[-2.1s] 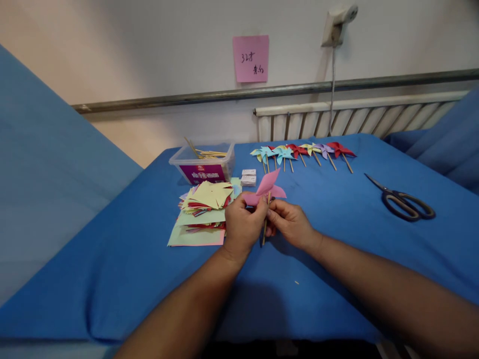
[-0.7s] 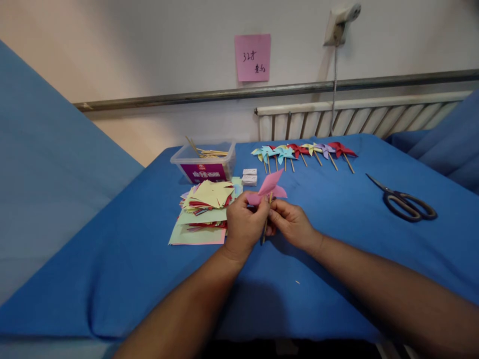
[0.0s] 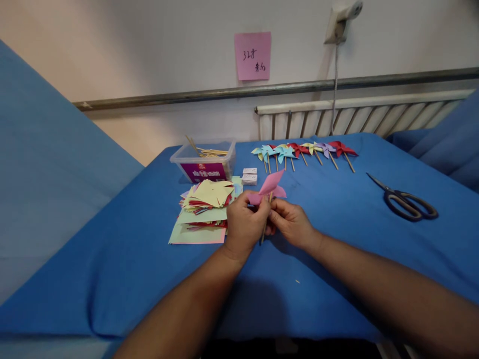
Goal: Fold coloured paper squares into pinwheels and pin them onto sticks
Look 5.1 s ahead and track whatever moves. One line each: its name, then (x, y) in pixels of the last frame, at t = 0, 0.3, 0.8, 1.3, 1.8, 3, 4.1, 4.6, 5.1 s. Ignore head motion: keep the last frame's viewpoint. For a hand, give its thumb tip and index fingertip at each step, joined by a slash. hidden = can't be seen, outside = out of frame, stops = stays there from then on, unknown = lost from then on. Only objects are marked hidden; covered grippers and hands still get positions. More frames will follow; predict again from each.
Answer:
left hand: (267, 199)/(265, 204) (267, 199)/(266, 205) (268, 202)/(268, 204) (272, 204)/(272, 195) (261, 193)/(255, 181) (262, 192)/(258, 197) (270, 198)/(267, 197) stops
right hand: (265, 210)/(266, 219) (265, 210)/(266, 219) (265, 209)/(265, 218) (266, 207)/(272, 209) (271, 196)/(269, 208) (259, 212)/(260, 218) (278, 195)/(275, 194) (278, 196)/(273, 192) (278, 193)/(277, 198)

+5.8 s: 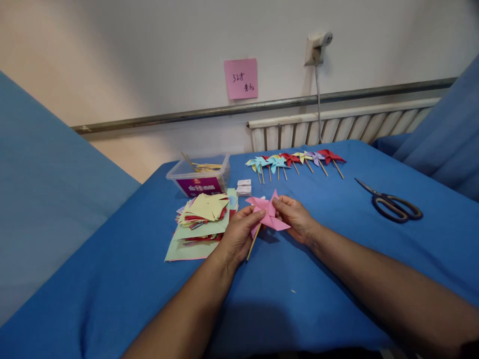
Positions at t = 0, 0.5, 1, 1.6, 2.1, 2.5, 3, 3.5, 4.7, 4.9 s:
pink paper pinwheel on a wooden stick: (267, 213) (266, 214) (271, 216) (265, 213) (258, 212) (257, 211) (259, 212) (260, 213) stops
left hand: (267, 213)/(265, 209) (264, 213)/(265, 210) (270, 215)/(269, 213) (269, 213)/(263, 216) (259, 209)/(254, 211) (260, 208)/(254, 212) (261, 209)/(255, 212) (262, 210)/(254, 214) (264, 211)/(260, 214) (263, 212)/(260, 214)
right hand: (274, 198)/(275, 207) (274, 206)/(268, 199) (277, 198)/(271, 203) (271, 206)/(269, 196) (260, 221)/(265, 210) stops

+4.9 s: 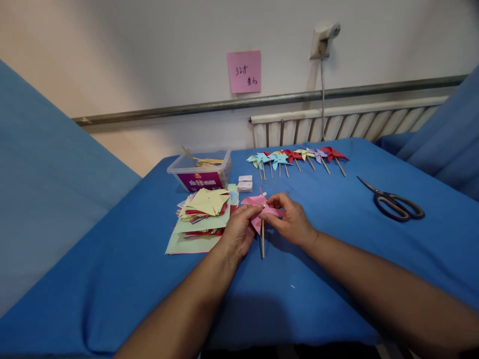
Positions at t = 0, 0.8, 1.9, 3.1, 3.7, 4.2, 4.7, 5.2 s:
pink paper pinwheel on a wooden stick: (263, 210) (261, 206) (259, 207) (263, 205) (264, 203) (262, 205) (253, 199) (254, 202)
left hand: (264, 207)/(260, 209) (261, 205)/(259, 205) (264, 209)/(262, 203) (262, 208)/(261, 203) (262, 202)/(263, 203) (263, 201)/(264, 199) (255, 198)/(253, 196) (256, 199)/(252, 196)
right hand: (262, 216)/(267, 206) (264, 213)/(265, 200) (267, 216)/(258, 204) (270, 209)/(263, 202) (271, 209)/(266, 200) (269, 212)/(264, 204) (256, 220)/(263, 215) (257, 223)/(264, 225)

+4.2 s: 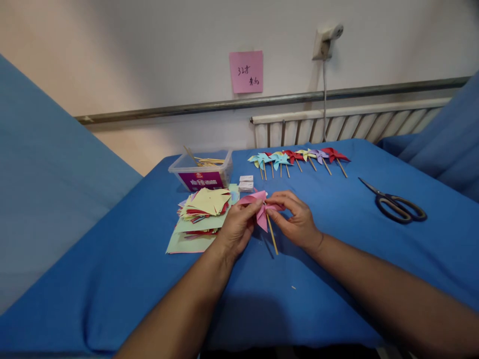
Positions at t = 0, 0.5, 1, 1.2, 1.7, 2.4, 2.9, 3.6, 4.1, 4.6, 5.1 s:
pink paper pinwheel on a wooden stick: (263, 205) (254, 199) (255, 202) (258, 203) (269, 213) (271, 215) (271, 215) (271, 216) (253, 201) (253, 200) (256, 196)
left hand: (264, 201)/(265, 199) (256, 198)/(254, 196) (257, 199)/(253, 195) (259, 201)/(258, 195) (272, 211)/(274, 205) (273, 212)/(278, 208) (273, 213)/(275, 207) (274, 215)/(275, 209) (255, 198)/(252, 199) (256, 199)/(253, 200) (259, 202)/(255, 198)
right hand: (270, 212)/(265, 204) (257, 220)/(264, 215) (258, 223)/(264, 225) (268, 208)/(265, 210) (276, 199)/(268, 199) (278, 199)/(271, 204) (279, 192)/(278, 200) (277, 194)/(279, 204) (267, 208)/(266, 214) (257, 225)/(263, 225) (260, 218)/(264, 220)

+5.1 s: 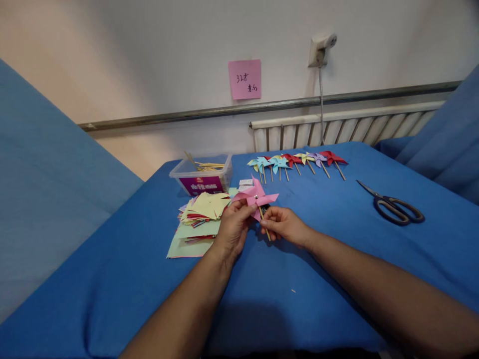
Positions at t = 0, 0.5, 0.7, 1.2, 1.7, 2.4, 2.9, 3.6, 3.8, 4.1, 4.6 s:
pink paper pinwheel on a wooden stick: (256, 199) (257, 200) (256, 202) (257, 206) (258, 208) (259, 208) stops
left hand: (258, 206)/(255, 202) (258, 208)/(252, 200) (255, 203)/(255, 201) (258, 203)/(255, 205) (260, 205)/(255, 203) (260, 207)/(256, 203) (262, 209)/(258, 208) (259, 207)/(255, 210) (259, 207)/(256, 209) (259, 208)/(255, 209) (265, 213)/(263, 205)
right hand: (260, 222)/(264, 224) (258, 224)/(264, 226) (258, 224)/(265, 226) (258, 230)/(265, 237) (261, 222)/(265, 212) (259, 221)/(265, 208) (262, 215)/(269, 205) (265, 216)/(268, 203) (265, 216)/(266, 204) (267, 215)/(263, 211) (269, 214)/(262, 209)

